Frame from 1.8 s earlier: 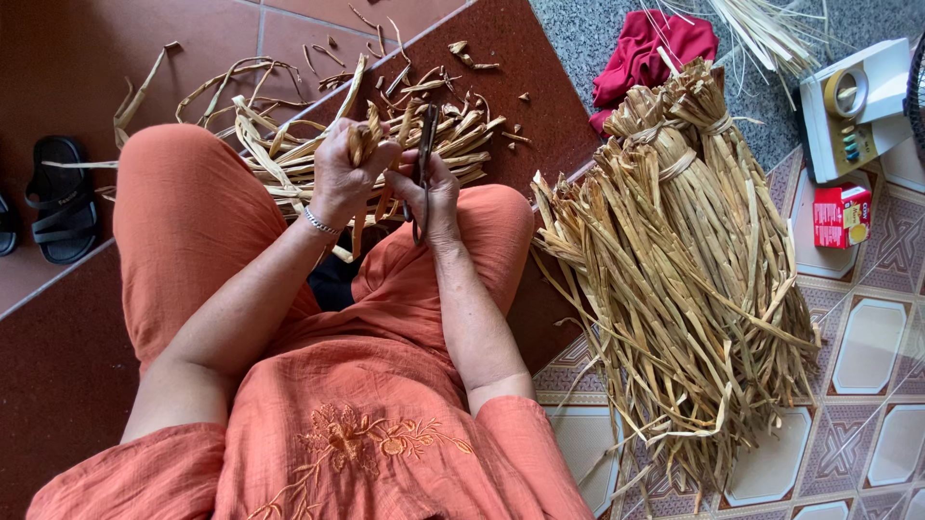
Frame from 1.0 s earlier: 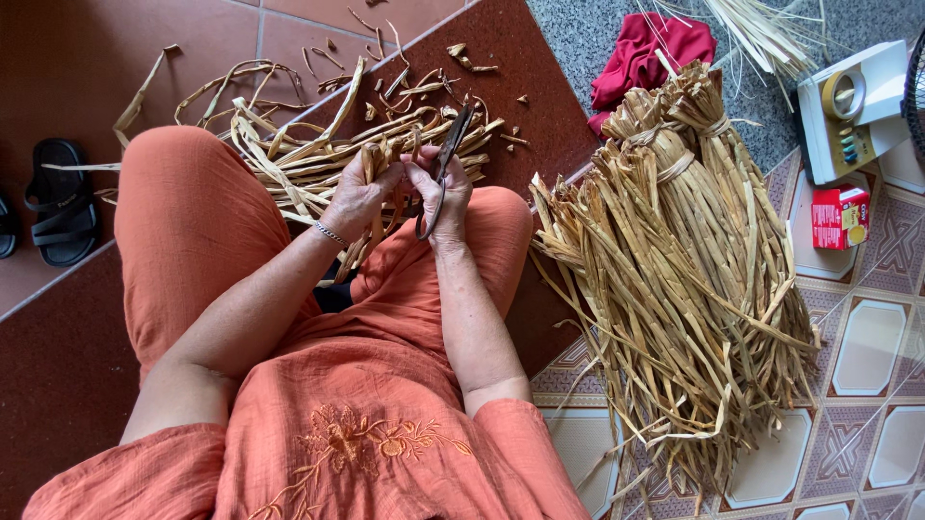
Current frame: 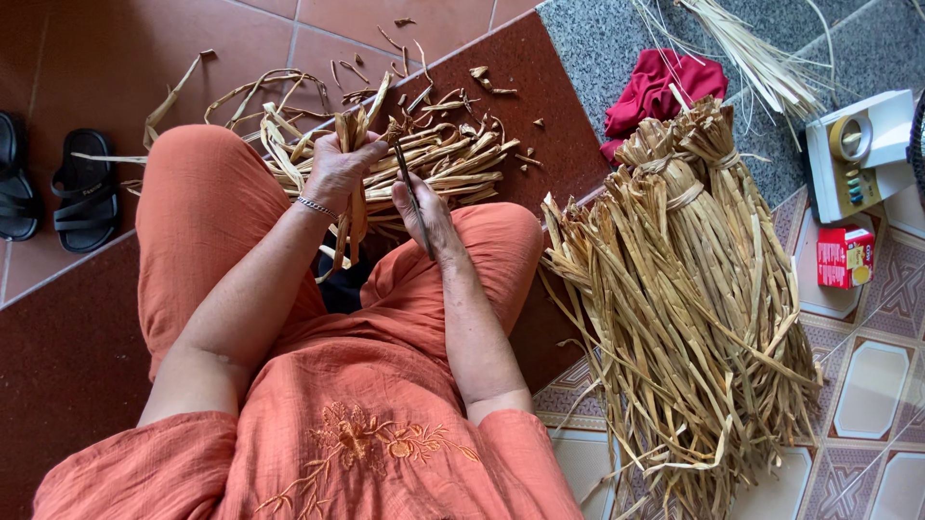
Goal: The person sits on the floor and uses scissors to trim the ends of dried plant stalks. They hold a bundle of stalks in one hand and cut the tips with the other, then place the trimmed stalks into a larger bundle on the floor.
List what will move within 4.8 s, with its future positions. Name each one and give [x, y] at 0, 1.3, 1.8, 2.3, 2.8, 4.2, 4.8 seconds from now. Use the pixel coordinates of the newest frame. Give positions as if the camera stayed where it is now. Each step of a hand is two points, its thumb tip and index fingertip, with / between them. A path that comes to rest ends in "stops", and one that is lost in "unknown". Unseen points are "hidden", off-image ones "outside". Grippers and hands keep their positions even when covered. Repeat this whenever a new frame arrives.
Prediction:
black metal scissors: [409, 188] [405, 184] [408, 191] [419, 185] [433, 184] [473, 202] [699, 275]
small bunch of dried stalks: [351, 188] [353, 197] [354, 195] [352, 201] [375, 208] [438, 175] [559, 208]
left hand: [385, 143]/[380, 140] [390, 145]/[387, 152] [390, 151]/[388, 153] [389, 163]/[389, 162] [422, 201]/[416, 131] [449, 191]/[443, 183] [366, 160]/[371, 158]
right hand: [395, 183]/[401, 167] [412, 181]/[388, 183] [404, 188]/[399, 194] [428, 171]/[408, 197] [404, 183]/[416, 188] [471, 152]/[479, 157] [754, 231]/[724, 258]

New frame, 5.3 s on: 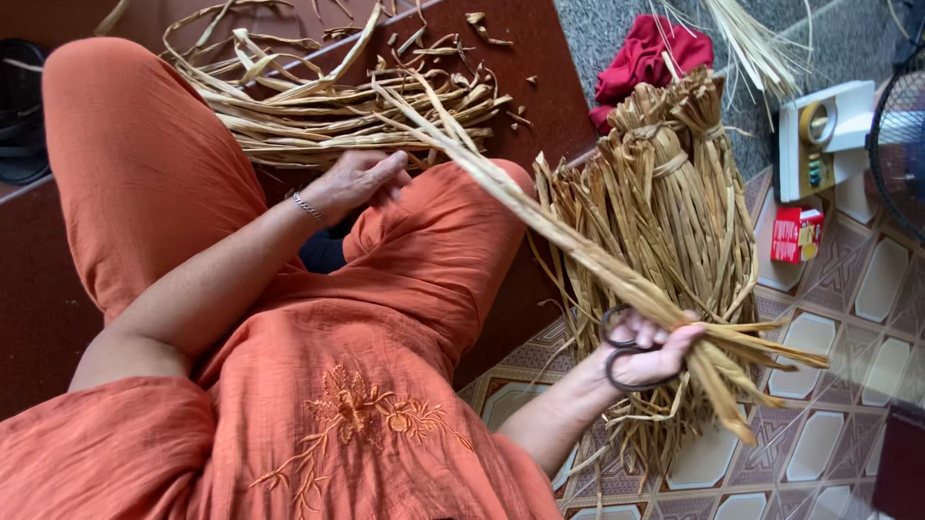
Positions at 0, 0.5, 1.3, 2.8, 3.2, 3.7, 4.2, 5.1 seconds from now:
black metal scissors: [643, 350] [561, 394] [570, 429] [421, 135] [409, 129] [414, 131] [435, 132] [433, 129]
small bunch of dried stalks: [600, 263] [503, 277] [439, 235] [362, 210] [356, 209] [353, 211] [359, 211] [368, 217]
left hand: [408, 164]/[408, 172] [381, 110]/[421, 114] [416, 71]/[425, 76] [356, 73]/[355, 76] [359, 84]/[358, 83] [360, 93]/[361, 97] [362, 91]/[366, 95] [375, 117]/[371, 111]
right hand: [704, 333]/[682, 324] [602, 371]/[582, 371] [622, 432]/[591, 410] [416, 129]/[402, 110] [407, 127]/[392, 112] [414, 125]/[397, 113] [440, 119]/[413, 114] [422, 118]/[432, 97]

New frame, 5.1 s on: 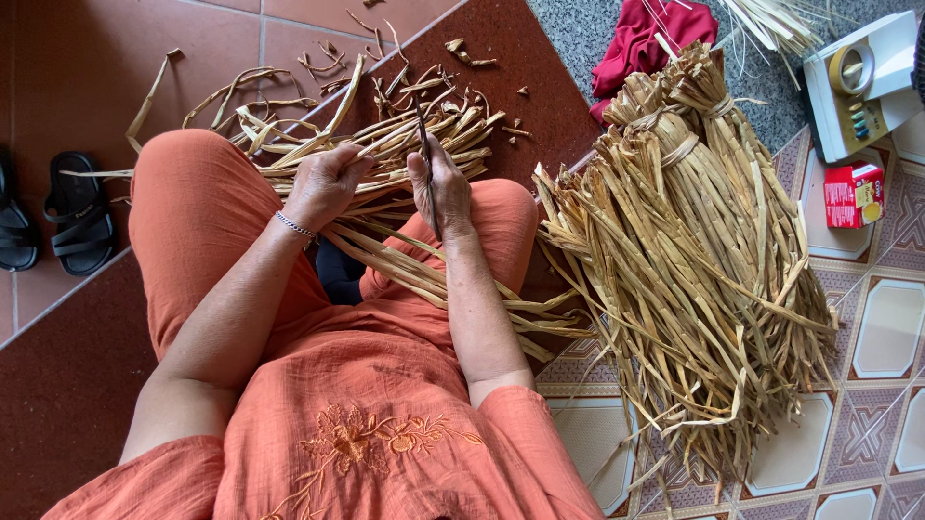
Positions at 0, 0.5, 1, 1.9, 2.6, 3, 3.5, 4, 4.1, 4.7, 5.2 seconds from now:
black metal scissors: [428, 162] [427, 159] [420, 167] [432, 158] [394, 217] [368, 226] [519, 131] [909, 400] [897, 447] [691, 369] [650, 215]
small bunch of dried stalks: [379, 257] [381, 255] [379, 255] [378, 256] [376, 234] [349, 210] [474, 196] [734, 310] [753, 342] [662, 268] [688, 303]
left hand: [370, 162]/[366, 156] [372, 160]/[366, 161] [369, 160]/[364, 156] [356, 153]/[361, 154] [255, 88]/[301, 90] [203, 79]/[260, 69] [482, 260]/[505, 216] [536, 300]/[542, 289] [556, 267]/[559, 254] [574, 183]/[620, 173] [427, 115]/[433, 88]
right hand: [414, 154]/[424, 131] [417, 152]/[412, 155] [413, 161]/[405, 152] [430, 149]/[412, 135] [352, 227]/[368, 192] [340, 217]/[348, 208] [506, 86]/[510, 87] outside outside [672, 349]/[698, 354] [640, 206]/[657, 208]

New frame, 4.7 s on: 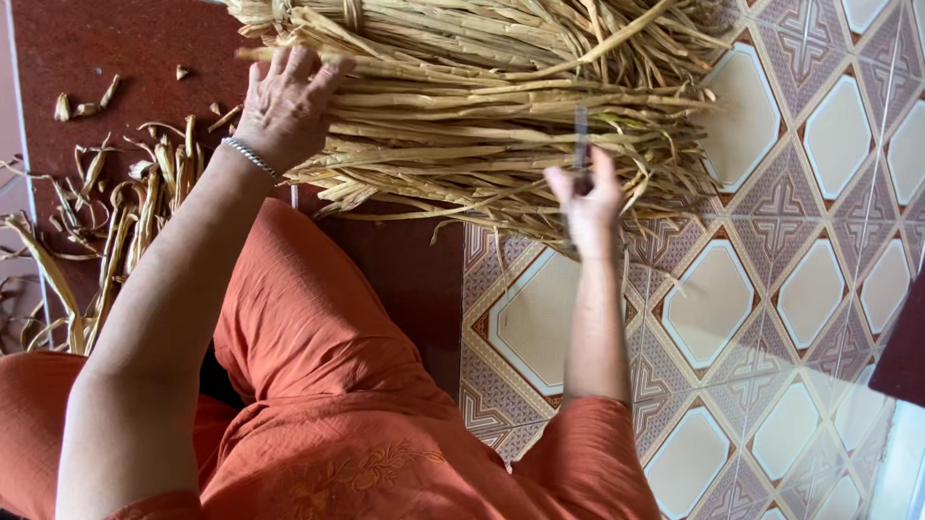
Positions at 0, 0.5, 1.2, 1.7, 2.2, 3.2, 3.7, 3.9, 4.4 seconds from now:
black metal scissors: [581, 170] [427, 58] [437, 106] [466, 101] [342, 205] [182, 245] [189, 239] [188, 243] [162, 310]
small bunch of dried stalks: [484, 98] [534, 107] hidden hidden hidden hidden hidden hidden hidden
small bunch of dried stalks: hidden hidden hidden hidden hidden [161, 301] [183, 307] [162, 298] [162, 328]
left hand: [324, 112]/[347, 60] [130, 203]/[97, 176] [148, 250]/[141, 241] [144, 266]/[102, 264] [103, 276]/[100, 281] [162, 283]/[153, 272] [164, 284]/[176, 280] [153, 280]/[160, 275] [115, 292]/[116, 289]
right hand: [549, 171]/[578, 148] [411, 59]/[425, 45] [430, 114]/[438, 105] [441, 116]/[459, 63] [361, 191]/[308, 194] [173, 277]/[153, 250] [170, 271]/[157, 237] [158, 269]/[155, 241] [149, 339]/[143, 292]

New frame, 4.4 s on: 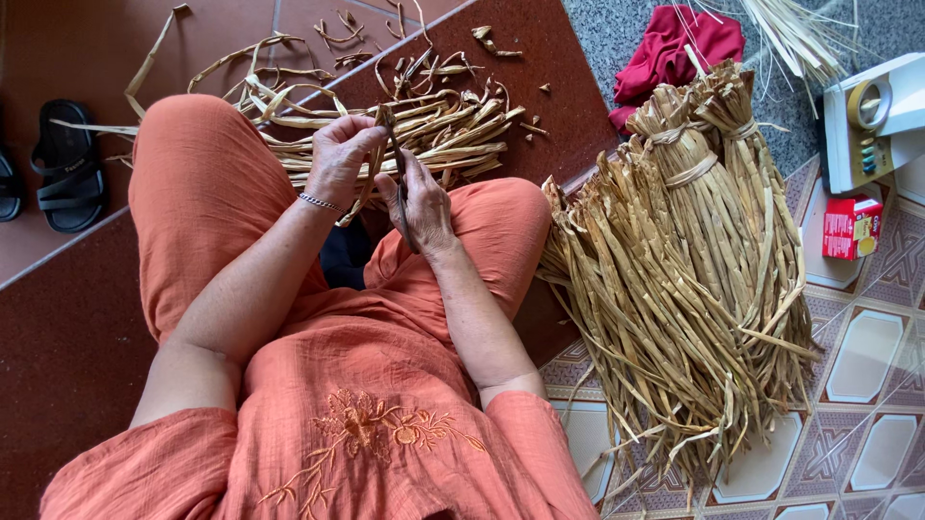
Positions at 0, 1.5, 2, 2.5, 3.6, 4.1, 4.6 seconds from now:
black metal scissors: [399, 170] [493, 154] [494, 166] [462, 154] [411, 166] [415, 156] [412, 163]
small bunch of dried stalks: [366, 173] [360, 147] [376, 161] [404, 154] [377, 155] [357, 163] [365, 168]
left hand: [381, 129]/[380, 127] [396, 138]/[380, 125] [391, 162]/[386, 158] [399, 178]/[395, 172] [381, 98]/[387, 91] [387, 116]/[383, 114] [397, 127]/[393, 126]
right hand: [380, 176]/[398, 149] [523, 148]/[491, 127] [500, 142]/[488, 133] [450, 121]/[449, 124] [393, 167]/[394, 152] [409, 157]/[399, 142] [408, 160]/[399, 157]

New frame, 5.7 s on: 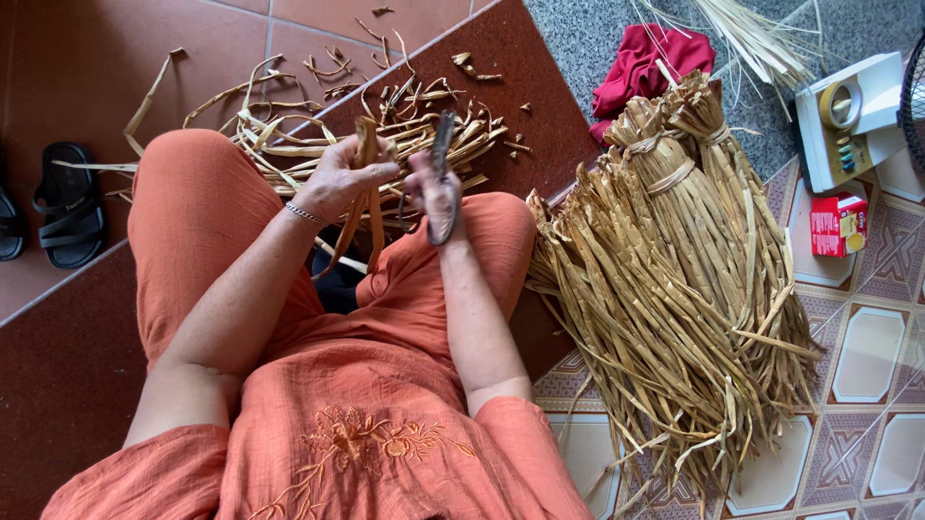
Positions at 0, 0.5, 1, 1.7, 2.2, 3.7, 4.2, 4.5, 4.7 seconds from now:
black metal scissors: [441, 173] [435, 174] [414, 191] [410, 191] [404, 189] [435, 177] [427, 181] [507, 161] [576, 169]
small bunch of dried stalks: [364, 199] [380, 186] [370, 185] [372, 198] [363, 197] [385, 213] [383, 207] [403, 163] [433, 145]
left hand: [393, 169]/[389, 155] [374, 135]/[383, 121] [376, 132]/[377, 127] [385, 150]/[389, 150] [385, 146]/[387, 145] [397, 191]/[409, 158] [401, 196]/[425, 149] [392, 182]/[399, 143] [417, 203]/[433, 198]
right hand: [423, 158]/[412, 167] [393, 182]/[409, 165] [392, 189]/[396, 175] [397, 181]/[403, 172] [390, 185]/[398, 170] [408, 171]/[409, 168] [400, 181]/[403, 174] [489, 144]/[486, 148] [559, 143]/[549, 143]

